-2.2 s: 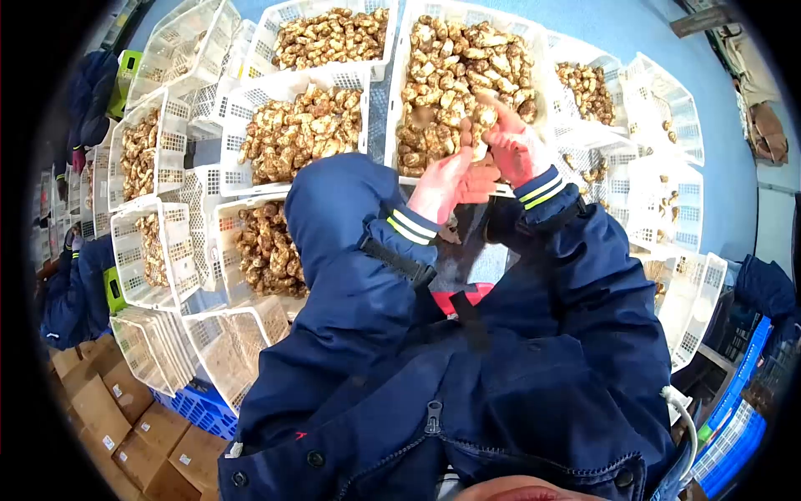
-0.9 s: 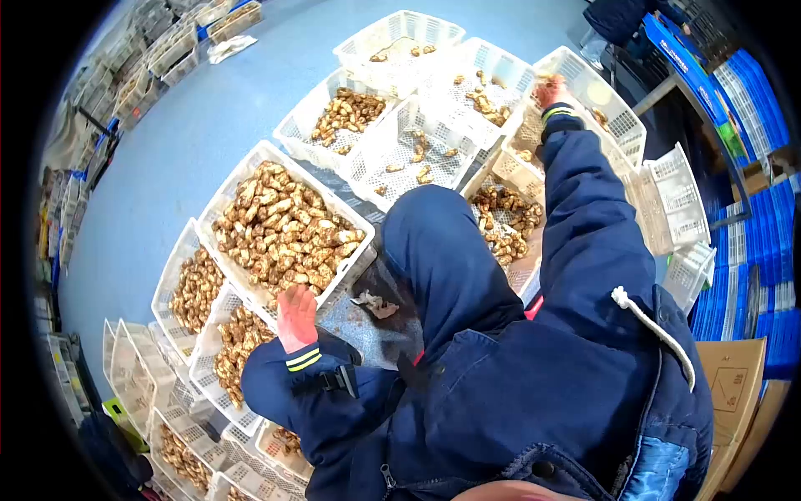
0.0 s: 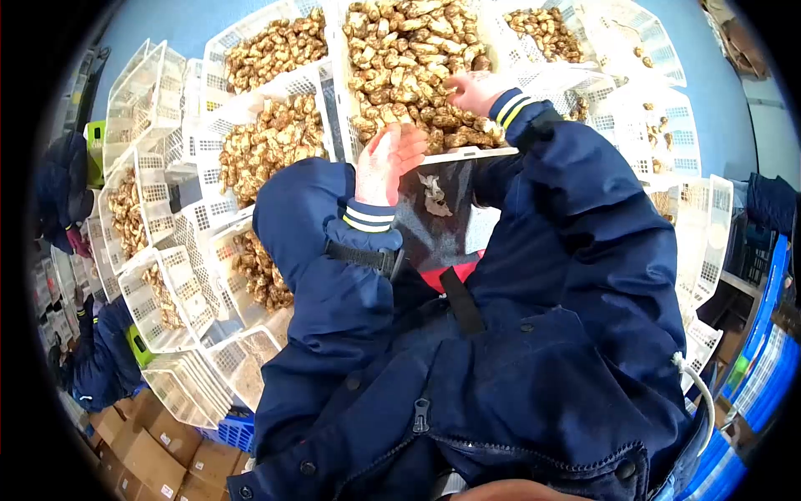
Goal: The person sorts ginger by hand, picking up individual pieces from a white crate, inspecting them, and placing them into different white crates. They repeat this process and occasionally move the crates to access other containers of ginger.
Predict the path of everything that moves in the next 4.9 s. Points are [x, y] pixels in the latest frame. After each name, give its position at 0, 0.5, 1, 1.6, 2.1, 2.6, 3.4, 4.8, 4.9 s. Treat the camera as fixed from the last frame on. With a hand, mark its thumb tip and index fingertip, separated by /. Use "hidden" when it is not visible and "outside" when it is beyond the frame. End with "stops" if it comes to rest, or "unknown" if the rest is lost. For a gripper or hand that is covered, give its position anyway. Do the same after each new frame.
left hand: [389, 124]/[408, 123] [393, 124]/[409, 124] [403, 130]/[420, 122] [411, 129]/[436, 129] [414, 130]/[428, 129] [416, 138]/[428, 130] [418, 137]/[428, 139] [404, 129]/[418, 128] [405, 129]/[417, 128]
right hand: [453, 92]/[451, 79] [430, 88]/[428, 79] [436, 117]/[426, 74] [442, 109]/[421, 74] [446, 110]/[421, 76] [445, 104]/[433, 96] [442, 102]/[424, 87] stops

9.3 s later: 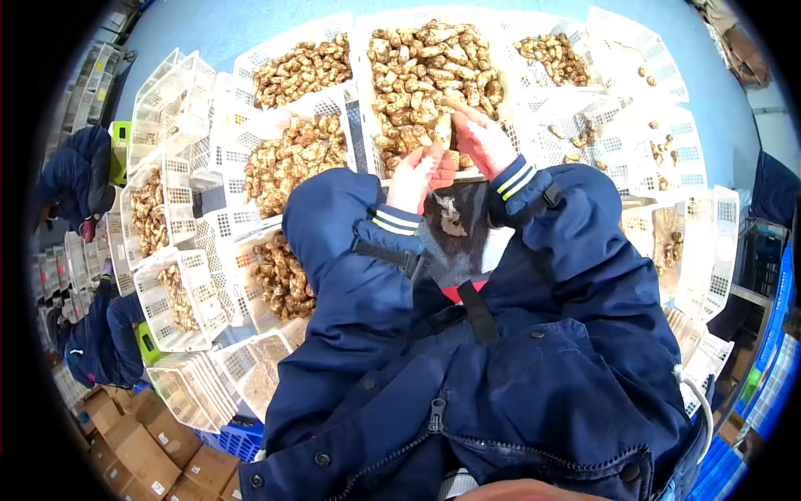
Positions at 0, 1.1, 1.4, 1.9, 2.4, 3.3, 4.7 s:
left hand: [434, 152]/[440, 144] [421, 138]/[445, 147] [425, 139]/[447, 152] [419, 137]/[444, 142] [429, 140]/[448, 156] [439, 149]/[453, 152] [439, 166]/[439, 154]
right hand: [462, 120]/[448, 99] [466, 123]/[447, 89] [459, 124]/[450, 89] [460, 118]/[447, 96] [471, 122]/[453, 107] [482, 86]/[478, 67] [466, 129]/[456, 117]

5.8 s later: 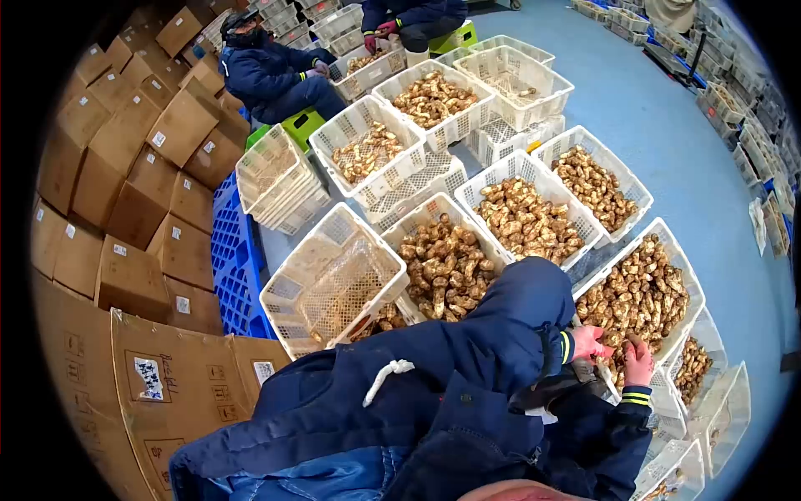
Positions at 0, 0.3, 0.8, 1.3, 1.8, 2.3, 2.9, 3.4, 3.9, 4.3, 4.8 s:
ginger piece with dark brown tip: [616, 347] [618, 349] [614, 351] [613, 354] [611, 350] [610, 351] [611, 350] [610, 351] [628, 343] [638, 346] [634, 348]
left hand: [611, 351]/[616, 337] [613, 352]/[614, 339] [609, 341]/[611, 337] [611, 344]/[615, 340] [610, 345]/[617, 337] [611, 346]/[614, 340] [609, 344]/[612, 337] [606, 341]/[608, 339] [621, 329]/[619, 342] [621, 335]/[614, 360] [617, 341]/[616, 359]
right hand: [628, 343]/[630, 333] [629, 346]/[632, 338] [633, 350]/[634, 343] [626, 349]/[630, 342] [623, 350]/[625, 344] [621, 351]/[624, 344] [623, 350]/[626, 343] [624, 349]/[627, 343] [629, 343]/[640, 328] [651, 344]/[658, 324] [646, 347]/[652, 322]

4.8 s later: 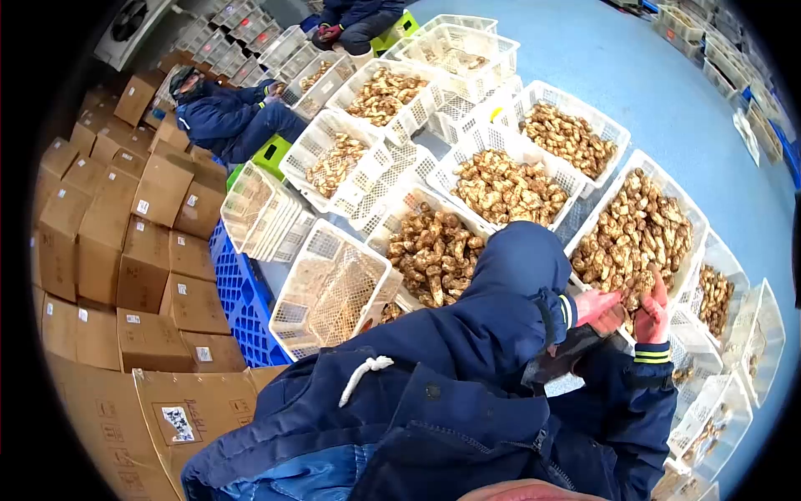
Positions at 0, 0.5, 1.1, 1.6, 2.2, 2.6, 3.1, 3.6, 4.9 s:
ginger piece with dark brown tip: [635, 294] [635, 291] [637, 286] [655, 283] [639, 293] [640, 290] [632, 255] hidden hidden
left hand: [618, 290]/[622, 309] [619, 281]/[627, 307] [619, 288]/[623, 290] [615, 283]/[619, 292] [614, 285]/[617, 293] [615, 285]/[618, 291] [613, 288]/[616, 292] [615, 289]/[616, 296] [626, 289]/[628, 299]
right hand: [647, 291]/[650, 261] [645, 292]/[649, 259] [649, 286]/[656, 261] [668, 289]/[667, 262] [654, 288]/[655, 268] [650, 286]/[654, 262] [645, 246]/[645, 234] [613, 346]/[612, 332] [664, 243]/[669, 242]

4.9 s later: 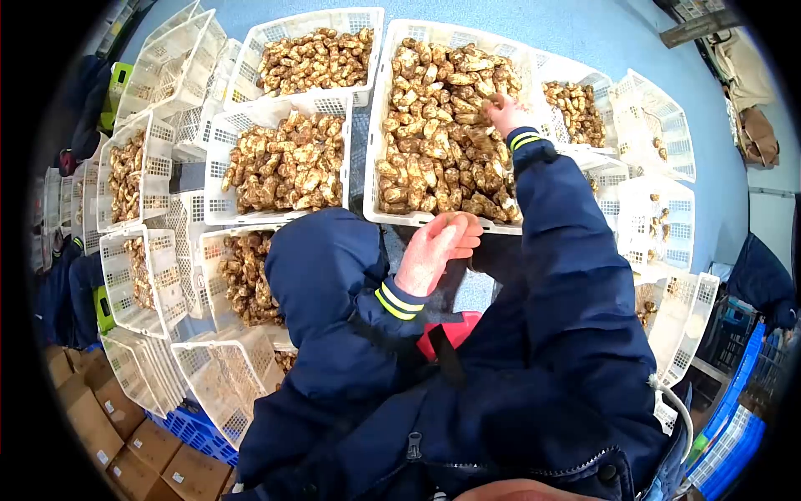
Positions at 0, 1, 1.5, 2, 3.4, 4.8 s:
stubby tan ginger piece: [493, 103] [523, 171] [459, 208] [474, 189] [470, 209] [484, 193]
left hand: [461, 217]/[472, 217] [449, 218]/[458, 218] [437, 207]/[466, 216] [434, 203]/[460, 205] [453, 219]/[462, 218] [447, 210]/[470, 223]
right hand: [484, 102]/[490, 96] [539, 153]/[519, 139] [470, 195]/[451, 176] [495, 178]/[469, 160] [480, 184]/[462, 175] [507, 164]/[478, 159]

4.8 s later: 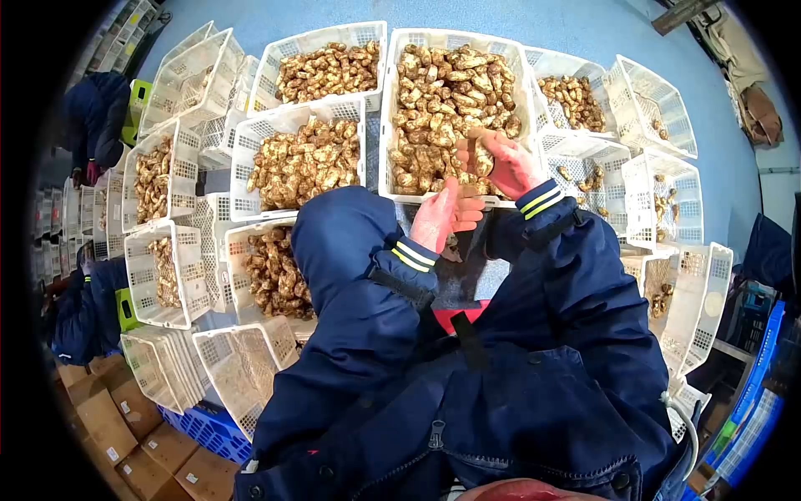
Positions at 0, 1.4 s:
stubby tan ginger piece: [481, 157] [468, 115]
right hand: [497, 129]/[473, 129] [485, 112]/[468, 96]

